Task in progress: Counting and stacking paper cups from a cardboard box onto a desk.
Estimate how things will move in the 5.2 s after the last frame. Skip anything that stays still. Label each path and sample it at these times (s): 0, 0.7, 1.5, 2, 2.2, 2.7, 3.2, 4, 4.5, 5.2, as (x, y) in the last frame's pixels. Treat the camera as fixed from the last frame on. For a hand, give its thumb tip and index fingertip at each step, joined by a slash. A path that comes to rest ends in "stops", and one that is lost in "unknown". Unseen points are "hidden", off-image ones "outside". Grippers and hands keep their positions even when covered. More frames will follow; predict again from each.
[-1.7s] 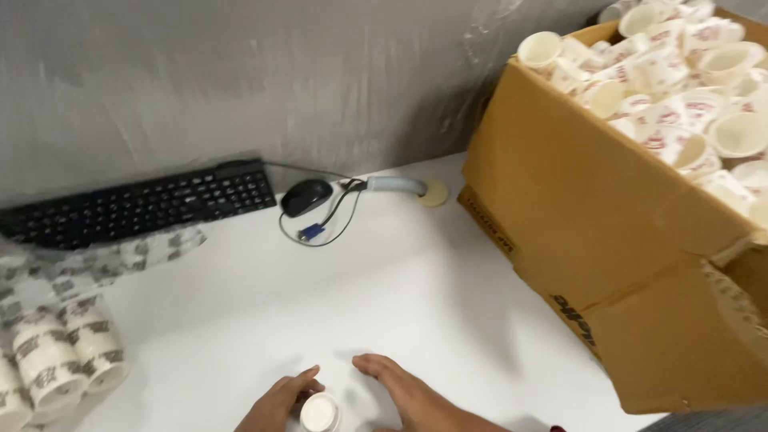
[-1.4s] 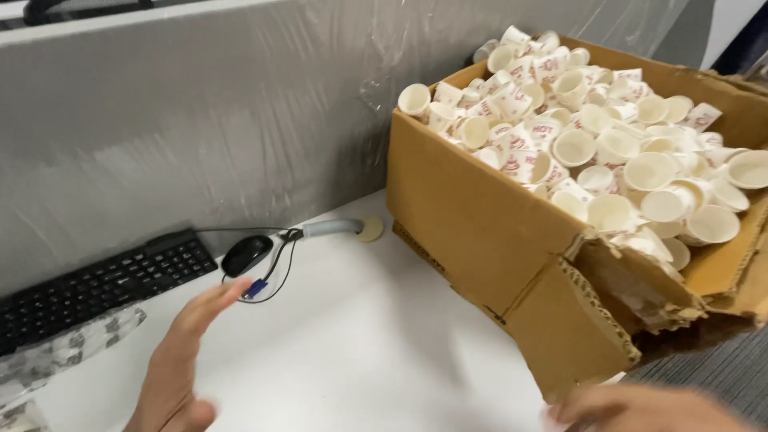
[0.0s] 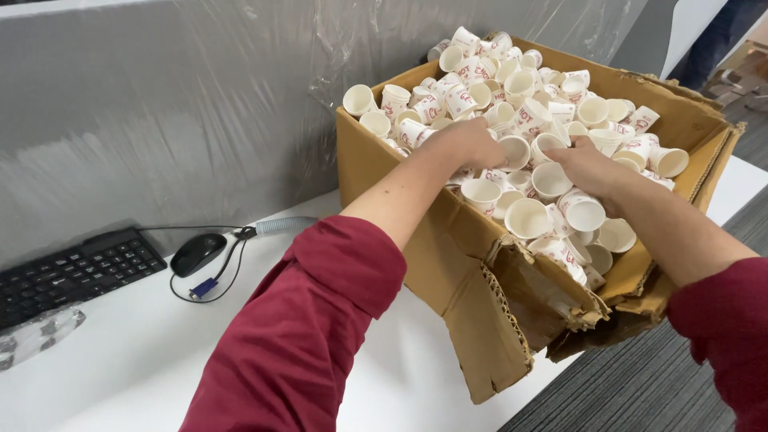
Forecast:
first bunch of paper cups: (529, 142) (535, 121) (393, 129) (160, 291) (142, 311) (157, 327) (167, 321) (193, 309) stops
left hand: (501, 161)/(478, 137) (506, 125)/(515, 92) (361, 93)/(366, 103) (124, 308)/(132, 288) (113, 331)/(112, 320) (137, 345)/(111, 328) (143, 343)/(120, 323) (403, 159)/(379, 107) (538, 134)/(486, 124) (525, 119)/(506, 121)
right hand: (544, 150)/(571, 137) (552, 134)/(556, 112) (392, 93)/(376, 83) (165, 290)/(152, 268) (161, 326)/(139, 300) (188, 347)/(169, 311) (198, 328)/(217, 278) (537, 223)/(572, 159) (519, 161)/(553, 146) (535, 121)/(538, 137)

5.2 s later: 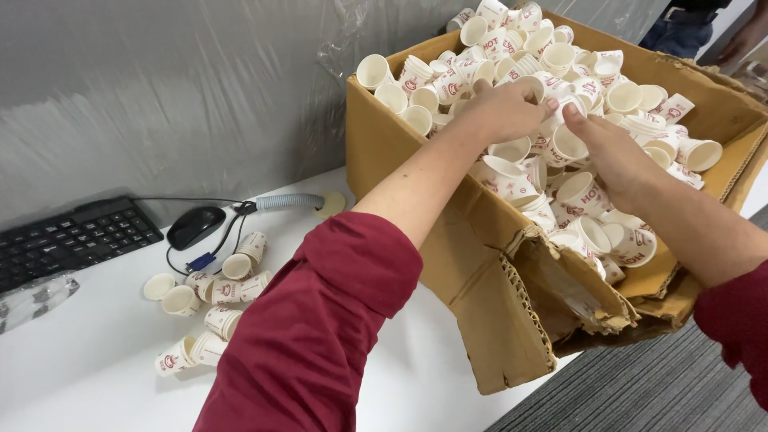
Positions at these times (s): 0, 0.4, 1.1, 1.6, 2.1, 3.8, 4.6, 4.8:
second bunch of paper cups: (552, 120) (547, 115) (539, 66) (400, 101) (111, 257) hidden hidden hidden
left hand: (556, 104)/(533, 106) (551, 108)/(521, 114) (535, 47)/(518, 34) (357, 59)/(358, 77) (101, 266)/(108, 254) (94, 228)/(100, 214) (520, 98)/(496, 43) (540, 100)/(508, 66)
right hand: (569, 107)/(568, 124) (553, 114)/(553, 133) (541, 45)/(539, 56) (360, 53)/(367, 51) (98, 274)/(116, 252) unknown

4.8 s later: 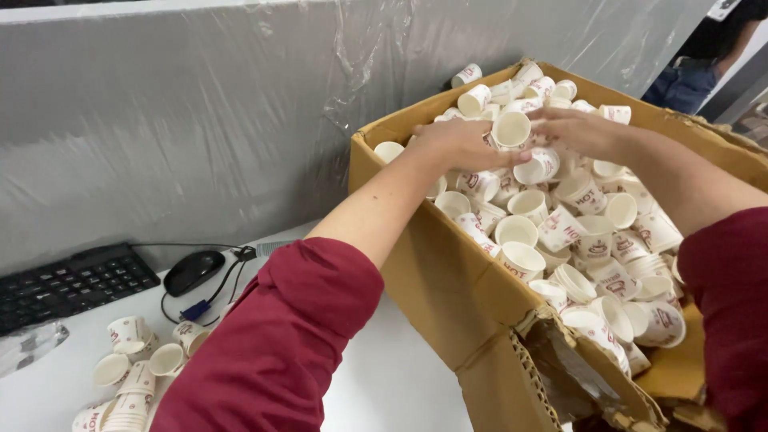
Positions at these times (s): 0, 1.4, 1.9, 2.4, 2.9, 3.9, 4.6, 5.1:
third bunch of paper cups: (516, 134) (515, 146) (521, 138) (501, 113) (158, 235) hidden hidden hidden
left hand: (527, 166)/(496, 128) (501, 180)/(521, 120) (509, 174)/(534, 110) (484, 152)/(511, 69) (157, 305)/(127, 204) outside outside (69, 415)/(31, 369)
right hand: (533, 129)/(524, 117) (525, 137)/(527, 139) (536, 124)/(532, 129) (515, 89)/(504, 93) (166, 217)/(197, 196) (192, 375)/(201, 309) outside/(319, 405) unknown

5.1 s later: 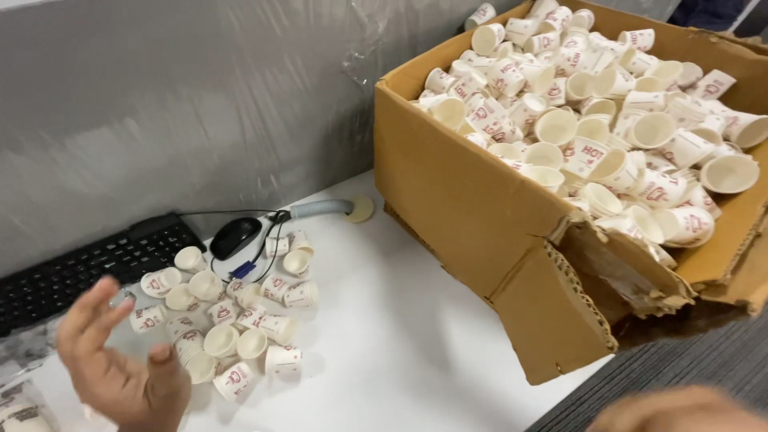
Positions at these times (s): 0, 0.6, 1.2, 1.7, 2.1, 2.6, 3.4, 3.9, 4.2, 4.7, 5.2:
fourth bunch of paper cups: hidden (610, 133) (611, 147) (607, 137) (622, 109) (622, 81) (214, 230) (194, 302) hidden hidden hidden
white paper cup with red print: hidden hidden hidden hidden hidden hidden hidden outside (104, 401) (104, 383) (107, 374)
left hand: (180, 340)/(135, 307) (657, 162)/(599, 136) (596, 179)/(562, 153) (572, 179)/(569, 136) (582, 159)/(584, 99) (594, 121)/(585, 61) (228, 270)/(188, 223) (205, 336)/(146, 286) (148, 382)/(71, 376) (157, 387)/(112, 376) (183, 399)/(115, 370)

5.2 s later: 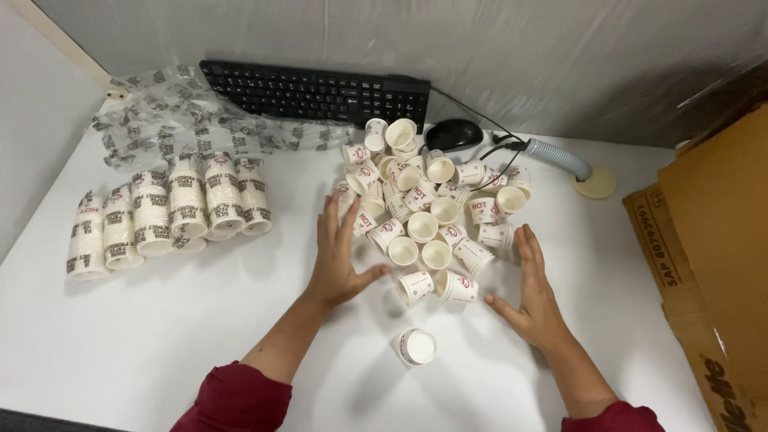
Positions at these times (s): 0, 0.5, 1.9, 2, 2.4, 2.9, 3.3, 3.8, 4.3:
white paper cup with red print: (344, 197) (332, 193) (287, 156) (291, 156) (312, 157) (344, 183) (338, 185) stops
left hand: (387, 261)/(353, 199) (418, 280)/(391, 212) (334, 193)/(304, 154) (328, 189)/(303, 155) (336, 190)/(309, 160) (340, 185)/(330, 191) (400, 274)/(393, 264) (421, 302)/(412, 287) (424, 318)/(416, 289)
right hand: (481, 295)/(522, 228) (467, 278)/(518, 224) (458, 331)/(460, 289) (458, 329)/(461, 296) (460, 328)/(470, 323) (460, 327)/(462, 315) (454, 325)/(454, 302) (451, 333)/(437, 291) (452, 343)/(419, 305)

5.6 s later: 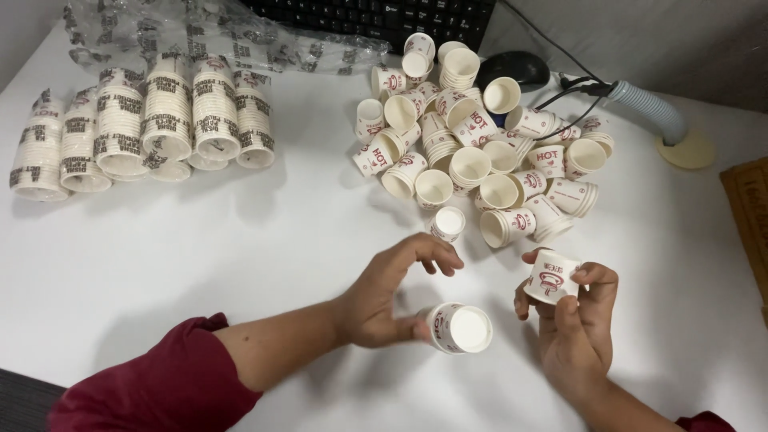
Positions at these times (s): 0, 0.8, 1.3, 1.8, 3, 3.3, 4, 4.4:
white paper cup with red logo: (446, 224) (446, 224) (446, 224) (446, 224) (446, 224) (453, 232) (518, 274) (530, 332)
white paper cup marked HOT: (553, 277) (536, 330) (501, 333) (491, 341) (486, 348) (486, 348) (486, 348) hidden
left hand: (446, 319)/(451, 264) (471, 405)/(473, 315) (465, 387)/(474, 333) (464, 369)/(465, 336) (439, 304)/(430, 224) (446, 279)/(426, 210) outside/(476, 304) outside/(499, 395)
right hand: (567, 300)/(577, 273) (542, 355)/(573, 294) (501, 358)/(528, 313) (488, 377)/(519, 325) (507, 338)/(524, 255) (464, 313)/(469, 246) (548, 376)/(550, 275) (514, 351)/(548, 296)

